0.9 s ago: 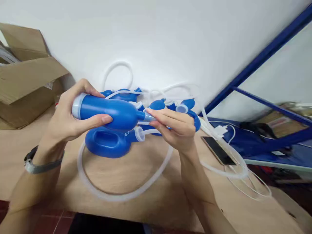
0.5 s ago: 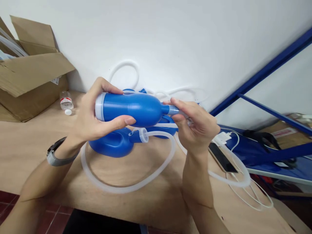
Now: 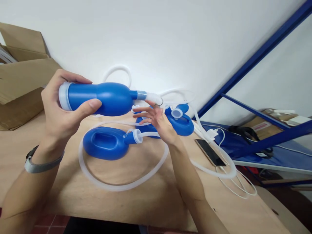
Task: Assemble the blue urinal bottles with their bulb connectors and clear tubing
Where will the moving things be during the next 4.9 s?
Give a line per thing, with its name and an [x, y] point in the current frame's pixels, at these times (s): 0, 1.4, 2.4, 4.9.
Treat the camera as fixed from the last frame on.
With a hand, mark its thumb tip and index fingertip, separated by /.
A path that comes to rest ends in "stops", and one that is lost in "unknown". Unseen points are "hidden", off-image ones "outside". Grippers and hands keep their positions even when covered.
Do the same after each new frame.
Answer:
blue bulb connector: [100, 99] [112, 105] [123, 111] [77, 132]
blue urinal bottle: [106, 143] [106, 143] [106, 143] [92, 146]
clear corrugated tube: [117, 188] [118, 192] [116, 198] outside
metal wire hose clamp: [160, 102] [149, 105] [150, 107] [100, 127]
left hand: [100, 100]/[89, 85] [116, 108]/[103, 95] [125, 120]/[112, 107] [88, 163]/[90, 153]
right hand: [163, 105]/[140, 107] [144, 107]/[145, 110] [149, 110]/[151, 116] [153, 111]/[158, 101]

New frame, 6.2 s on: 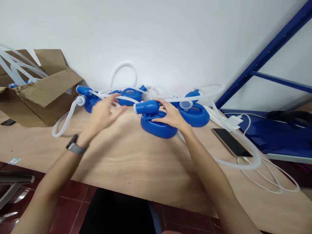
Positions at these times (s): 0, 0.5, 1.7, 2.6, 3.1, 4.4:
blue bulb connector: [148, 107] [133, 124] [142, 130] [136, 132] [128, 130] [127, 131]
blue urinal bottle: [159, 125] [154, 122] stops
clear corrugated tube: [219, 89] [203, 112] [200, 112] [198, 112] [200, 107] [198, 106]
white plastic ring: [136, 109] [120, 124] [130, 128] [118, 127] stops
left hand: [125, 106]/[119, 96] [122, 122]/[123, 115] [125, 132]/[127, 134] [130, 137]/[130, 126] [126, 128]/[126, 126] [128, 132]/[125, 127]
right hand: [152, 120]/[154, 100] [131, 131]/[141, 111] [142, 133]/[149, 126] [138, 135]/[142, 126] [141, 129]/[144, 123] [139, 131]/[138, 126]

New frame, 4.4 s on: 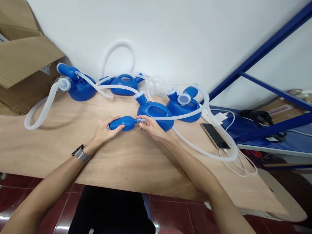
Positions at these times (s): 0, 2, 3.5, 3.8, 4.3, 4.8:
blue bulb connector: [123, 124] [130, 128] [131, 134] stops
blue urinal bottle: [156, 116] [156, 116] [153, 118] [153, 117] [154, 123] [152, 126]
clear corrugated tube: [206, 101] [199, 82] [183, 36] [191, 38] [188, 39] [189, 46]
white plastic ring: [139, 95] [139, 95] [136, 97] [134, 97] [137, 106] [134, 110]
left hand: [125, 126]/[121, 119] [125, 120]/[129, 127] unknown
right hand: [137, 124]/[135, 118] [168, 86]/[168, 87] [142, 103]/[144, 91] [141, 103]/[143, 97] [141, 112]/[142, 105] [141, 114]/[141, 105]

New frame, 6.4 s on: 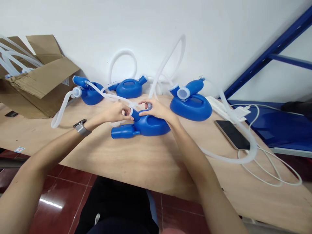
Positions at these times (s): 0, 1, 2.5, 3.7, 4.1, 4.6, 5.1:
blue bulb connector: [123, 132] [123, 132] [123, 132] [123, 132] [122, 131] [136, 130] [135, 133]
blue urinal bottle: [153, 124] hidden [158, 119] stops
clear corrugated tube: [183, 39] hidden [218, 95] stops
white plastic ring: [130, 112] [105, 117] [102, 115] [103, 116] [109, 118] [117, 121] [126, 125]
left hand: [134, 119]/[125, 118] [113, 119]/[109, 123] unknown

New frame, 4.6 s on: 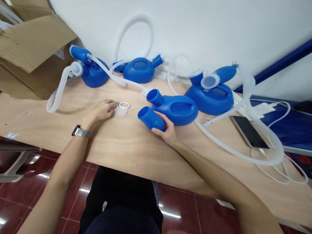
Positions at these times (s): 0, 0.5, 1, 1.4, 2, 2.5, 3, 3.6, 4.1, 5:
blue bulb connector: [152, 120] [150, 124] [152, 126] [156, 120] [142, 126] stops
blue urinal bottle: [175, 110] [175, 110] [175, 110] [175, 110] [175, 110] [172, 110] [173, 110] [169, 112] [171, 112] [175, 111]
white plastic ring: [124, 105] [124, 105] [124, 105] [124, 105] [126, 101] [155, 90] [156, 93] [148, 95] [150, 95] [152, 94]
white plastic ring: [130, 109] [142, 115] [146, 117] [152, 112] [130, 123] stops
clear plastic cap with strap: [121, 111] [121, 111] [121, 111] [121, 111] [121, 111] hidden hidden [121, 101] [149, 94] [126, 108]
left hand: [114, 110]/[119, 104] [142, 122]/[148, 109] [148, 122]/[156, 109] [154, 114]/[163, 101] [129, 102]/[128, 98] [160, 86]/[161, 87] [156, 90]/[164, 80] [126, 105]/[124, 90] [154, 90]/[154, 80] [131, 106]/[133, 106]
right hand: [150, 130]/[153, 113] [152, 132]/[153, 119] [153, 132]/[152, 120] [161, 124]/[156, 117] [143, 137]/[141, 121] [173, 105]/[176, 93] [176, 101]/[174, 95] [173, 104]/[173, 96] [172, 104]/[172, 96] [163, 120]/[164, 102]

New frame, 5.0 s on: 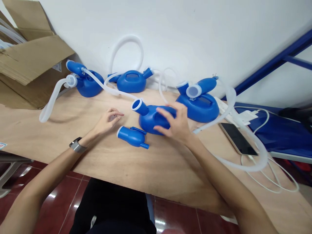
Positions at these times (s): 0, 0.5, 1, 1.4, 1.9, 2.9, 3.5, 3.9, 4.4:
blue bulb connector: [132, 136] [135, 136] [147, 140] [139, 123] [156, 143] [150, 137] [148, 140] [122, 131] [119, 121]
blue urinal bottle: [158, 120] [170, 121] [170, 121] [170, 121] [170, 121] [170, 121] [170, 121] [162, 122] [162, 120]
white plastic ring: [120, 132] [121, 130] [129, 139] hidden hidden hidden hidden hidden hidden
clear plastic cap with strap: [116, 117] [120, 130] [129, 140] [134, 141] [142, 143] hidden [143, 142] [112, 123] hidden
left hand: [121, 115]/[124, 115] [121, 121]/[133, 116] [137, 148]/[149, 121] [124, 100]/[130, 104] [140, 139]/[152, 121] [147, 130]/[154, 124] [153, 141]/[157, 133] [122, 120]/[122, 118] [138, 103]/[143, 97]
right hand: [150, 129]/[152, 111] [137, 142]/[133, 127] unknown

